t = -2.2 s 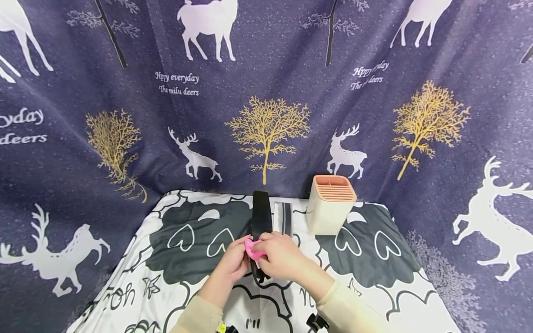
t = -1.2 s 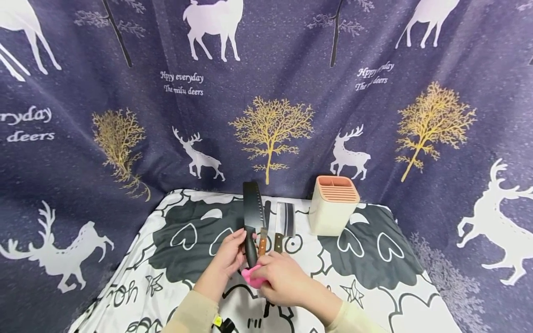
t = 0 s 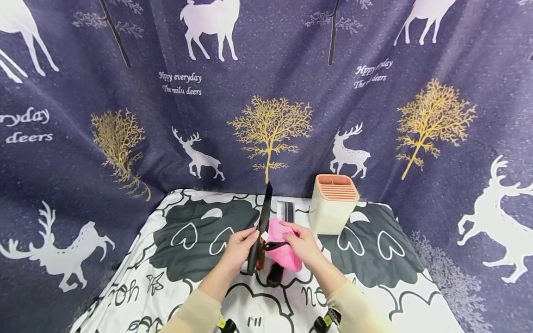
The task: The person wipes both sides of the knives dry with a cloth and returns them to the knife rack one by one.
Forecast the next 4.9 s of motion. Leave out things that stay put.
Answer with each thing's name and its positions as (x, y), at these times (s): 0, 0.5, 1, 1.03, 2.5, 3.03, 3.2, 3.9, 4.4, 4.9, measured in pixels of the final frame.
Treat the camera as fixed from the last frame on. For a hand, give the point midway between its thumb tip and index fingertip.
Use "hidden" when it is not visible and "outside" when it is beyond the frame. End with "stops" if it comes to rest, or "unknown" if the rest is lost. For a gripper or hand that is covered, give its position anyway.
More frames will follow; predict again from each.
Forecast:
black kitchen knife: (261, 228) (269, 230) (271, 230) (271, 230) (270, 237) (265, 238) stops
pink cloth with black trim: (282, 247) (282, 248) (286, 255) (286, 254) (289, 255) (290, 246) (293, 238) (262, 224) (259, 221) (254, 228)
left hand: (257, 231) (269, 239) (273, 245) (273, 245) (274, 266) (270, 264) (271, 263) (274, 258) (277, 256) (273, 258)
right hand: (281, 230) (279, 226) (277, 232) (277, 233) (278, 232) (287, 224) (295, 215) (264, 218) (263, 220) (262, 231)

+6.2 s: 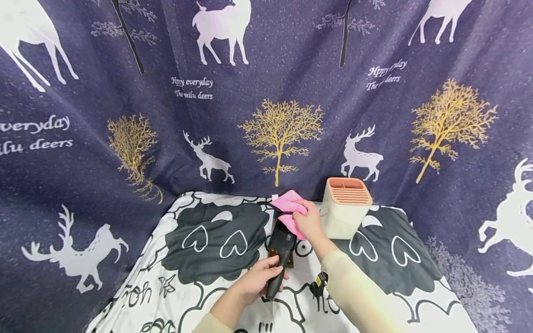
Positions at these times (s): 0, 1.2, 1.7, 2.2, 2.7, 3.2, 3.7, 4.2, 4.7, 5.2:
pink cloth with black trim: (290, 212) (304, 219) (283, 230) (279, 226) (292, 211) (298, 220) (274, 234) (275, 232) (281, 217) (295, 215)
left hand: (285, 267) (275, 252) (281, 256) (282, 251) (286, 262) (282, 271) (279, 260) (280, 264) (282, 272) (282, 272)
right hand: (294, 210) (307, 213) (283, 238) (281, 232) (292, 215) (294, 217) (274, 240) (273, 238) (280, 221) (292, 212)

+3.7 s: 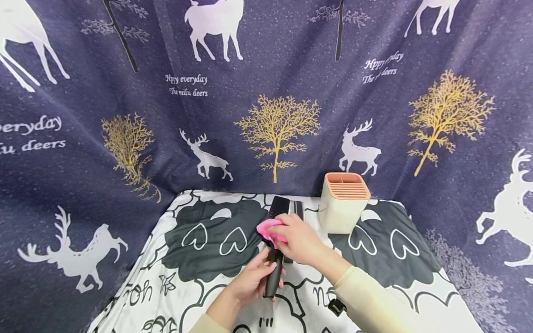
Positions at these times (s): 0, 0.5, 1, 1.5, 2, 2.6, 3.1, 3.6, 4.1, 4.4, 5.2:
pink cloth with black trim: (272, 230) (273, 229) (279, 213) (293, 211) (290, 225) (270, 235) (267, 235) (271, 227) (280, 213) (287, 208) (282, 227)
left hand: (277, 256) (279, 261) (280, 268) (281, 268) (278, 262) (277, 260) (275, 259) (276, 265) (276, 272) (276, 275) (276, 269)
right hand: (272, 236) (271, 235) (278, 217) (290, 209) (282, 222) (263, 243) (268, 242) (273, 234) (280, 219) (285, 212) (277, 228)

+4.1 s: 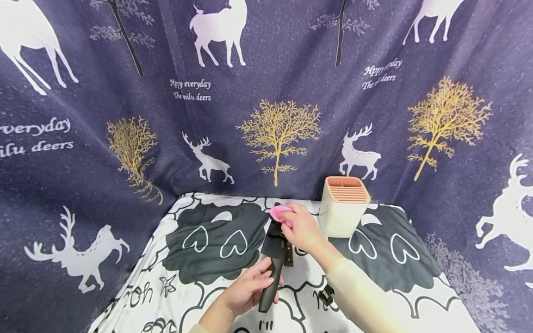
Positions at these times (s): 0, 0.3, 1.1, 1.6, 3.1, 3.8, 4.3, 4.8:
black kitchen knife: (274, 251) (277, 254) (273, 251) (272, 253) (277, 264) stops
pink cloth with black trim: (281, 216) (288, 210) (282, 229) (266, 244) (295, 244) (299, 242) stops
left hand: (277, 274) (277, 277) (276, 271) (275, 272) (278, 290) (276, 291) (278, 292) (278, 287)
right hand: (281, 221) (285, 215) (277, 230) (267, 251) (288, 233) (292, 230) (294, 231) (296, 231)

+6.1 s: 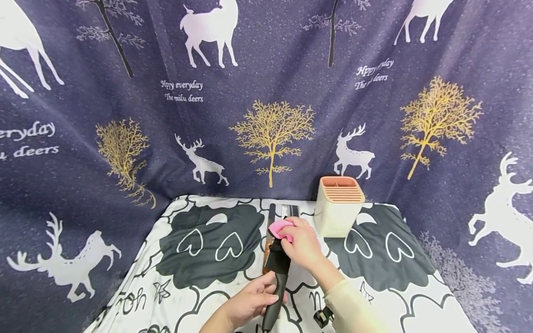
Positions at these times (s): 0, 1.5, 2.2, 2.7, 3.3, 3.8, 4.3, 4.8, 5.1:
black kitchen knife: (278, 264) (282, 264) (272, 242) (270, 240) (269, 238) (265, 238) (265, 238) (266, 245) (260, 236)
pink cloth with black trim: (281, 230) (295, 237) (288, 246) (271, 265) (267, 263) (271, 260) (274, 256) (289, 253) (289, 264)
left hand: (281, 289) (283, 289) (272, 258) unknown
right hand: (281, 239) (290, 235) (283, 245) (268, 271) (262, 270) (267, 264) (269, 260) (283, 253) (282, 265)

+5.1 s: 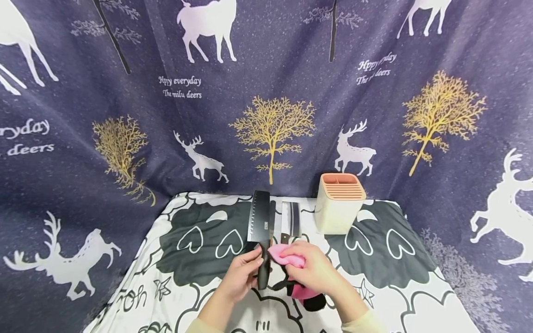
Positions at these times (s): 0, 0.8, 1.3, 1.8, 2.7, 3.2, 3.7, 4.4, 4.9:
black kitchen knife: (260, 234) (270, 232) (275, 232) (274, 233) (263, 239) (263, 238) (268, 243) (271, 244) (275, 252)
pink cloth with black trim: (289, 262) (274, 262) (277, 256) (282, 251) (273, 276) (267, 274) (274, 265) (280, 262) (292, 258)
left hand: (262, 255) (270, 253) (274, 260) (277, 264) (266, 256) (264, 257) (270, 263) (271, 271) (276, 275)
right hand: (282, 263) (273, 268) (275, 260) (277, 251) (266, 274) (261, 271) (270, 264) (275, 257) (286, 247)

